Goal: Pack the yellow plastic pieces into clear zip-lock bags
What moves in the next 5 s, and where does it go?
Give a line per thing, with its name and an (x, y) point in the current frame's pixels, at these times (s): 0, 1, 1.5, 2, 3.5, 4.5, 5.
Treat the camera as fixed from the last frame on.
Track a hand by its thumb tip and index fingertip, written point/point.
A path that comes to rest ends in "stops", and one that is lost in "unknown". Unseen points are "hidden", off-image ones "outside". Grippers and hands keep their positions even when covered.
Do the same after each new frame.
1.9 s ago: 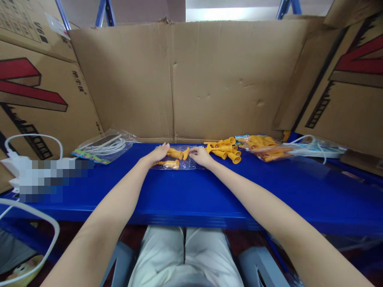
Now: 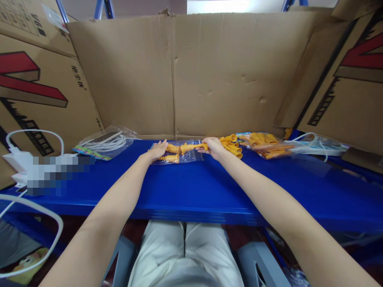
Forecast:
yellow plastic horn piece: (193, 147) (184, 151) (176, 152) (176, 152) hidden hidden hidden
yellow plastic horn piece: hidden hidden hidden hidden (193, 146) (186, 153) (182, 154)
right hand: (201, 142)/(199, 140) (189, 151)/(190, 144) (189, 157)/(187, 154) (195, 151)/(191, 151) (201, 141)/(200, 140) (192, 151)/(194, 153) (190, 152)/(189, 153)

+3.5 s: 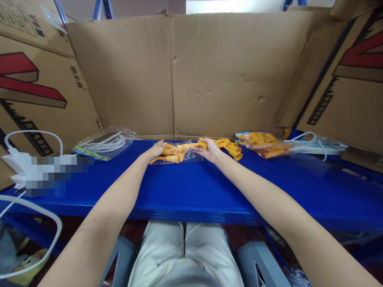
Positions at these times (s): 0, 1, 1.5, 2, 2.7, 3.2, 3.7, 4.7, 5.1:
clear zip-lock bag with colorful header: (175, 153) (175, 153) (173, 154) (172, 153) (173, 154) (175, 160) (186, 162) (183, 166) (183, 168)
yellow plastic horn piece: (193, 146) (186, 153) (182, 154) hidden hidden hidden hidden hidden hidden
left hand: (165, 141)/(166, 140) (168, 135)/(177, 142) (172, 142)/(167, 137) (170, 137)/(178, 146) (168, 143)/(169, 144) (167, 144)/(164, 149) (172, 146)/(170, 153) (171, 150)/(170, 146) (165, 153)/(167, 152)
right hand: (200, 141)/(199, 140) (191, 151)/(193, 153) (190, 152)/(189, 153) (187, 152)/(187, 151) (189, 149)/(191, 152) (200, 145)/(202, 145) (199, 145)/(201, 143) (199, 150)/(199, 147) (202, 153)/(199, 151)

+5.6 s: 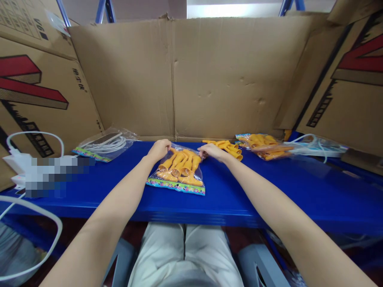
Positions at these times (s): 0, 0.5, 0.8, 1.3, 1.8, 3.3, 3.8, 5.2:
clear zip-lock bag with colorful header: (180, 168) (182, 171) (184, 174) (225, 119) (267, 137) (263, 138) stops
clear zip-lock bag with colorful header: (106, 145) (106, 145) (106, 145) (106, 145) (106, 145) (113, 146) (134, 148) (147, 151)
left hand: (165, 148)/(168, 151) (173, 145)/(178, 149) (176, 145)/(181, 150) (164, 142)/(167, 140) (166, 143)/(170, 141) (144, 149)/(136, 148) (159, 151)/(154, 149) (167, 152)/(165, 152)
right hand: (196, 150)/(201, 155) (196, 157)/(197, 158) (193, 158)/(192, 158) (240, 116)/(237, 117) (264, 133)/(280, 125) (208, 153)/(205, 146) (208, 151)/(206, 148) (205, 153)/(207, 154)

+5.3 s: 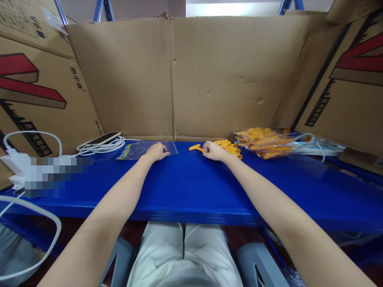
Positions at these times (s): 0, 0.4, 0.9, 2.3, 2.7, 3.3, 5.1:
clear zip-lock bag with colorful header: (147, 150) (155, 149) (156, 149) (176, 151) (182, 152) (187, 153) (182, 157)
yellow plastic horn piece: (199, 148) (200, 150) (195, 143) (183, 153) (182, 153) (179, 156) (170, 158)
left hand: (168, 153)/(167, 152) (170, 156)/(172, 154) (170, 155)/(170, 156) (156, 140)/(156, 144) (164, 141)/(166, 144) (172, 144)/(176, 146) (172, 144)/(173, 149)
right hand: (204, 152)/(206, 153) (203, 154)/(208, 153) (201, 148)/(201, 146) (191, 156)/(189, 153) (189, 157)/(188, 152) (185, 162)/(181, 156) (192, 158)/(190, 158)

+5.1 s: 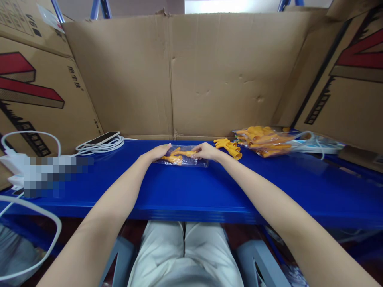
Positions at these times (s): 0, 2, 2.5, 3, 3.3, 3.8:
clear zip-lock bag with colorful header: (181, 155) (170, 151) (172, 152) (174, 153) stops
yellow plastic horn piece: (185, 152) (172, 148) (172, 148) (172, 148) hidden hidden
yellow plastic horn piece: hidden (216, 132) (193, 146) (187, 149) stops
right hand: (192, 157)/(190, 157) (216, 137)/(219, 123) (201, 143)/(200, 141) (194, 148)/(194, 147) (194, 147)/(197, 151) (191, 152)/(191, 149)

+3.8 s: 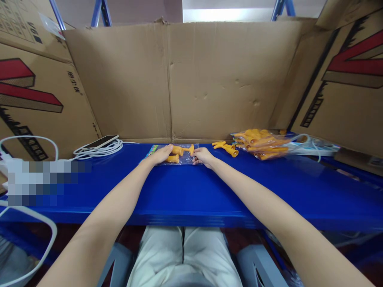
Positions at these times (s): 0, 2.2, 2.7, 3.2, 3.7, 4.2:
yellow plastic horn piece: (230, 150) (209, 158) (198, 154) (198, 153) (203, 152) (198, 153)
right hand: (190, 156)/(190, 152) (213, 158)/(208, 158) (204, 155)/(202, 154) (205, 155)/(203, 154) (211, 150)/(209, 151) (200, 156)/(198, 156)

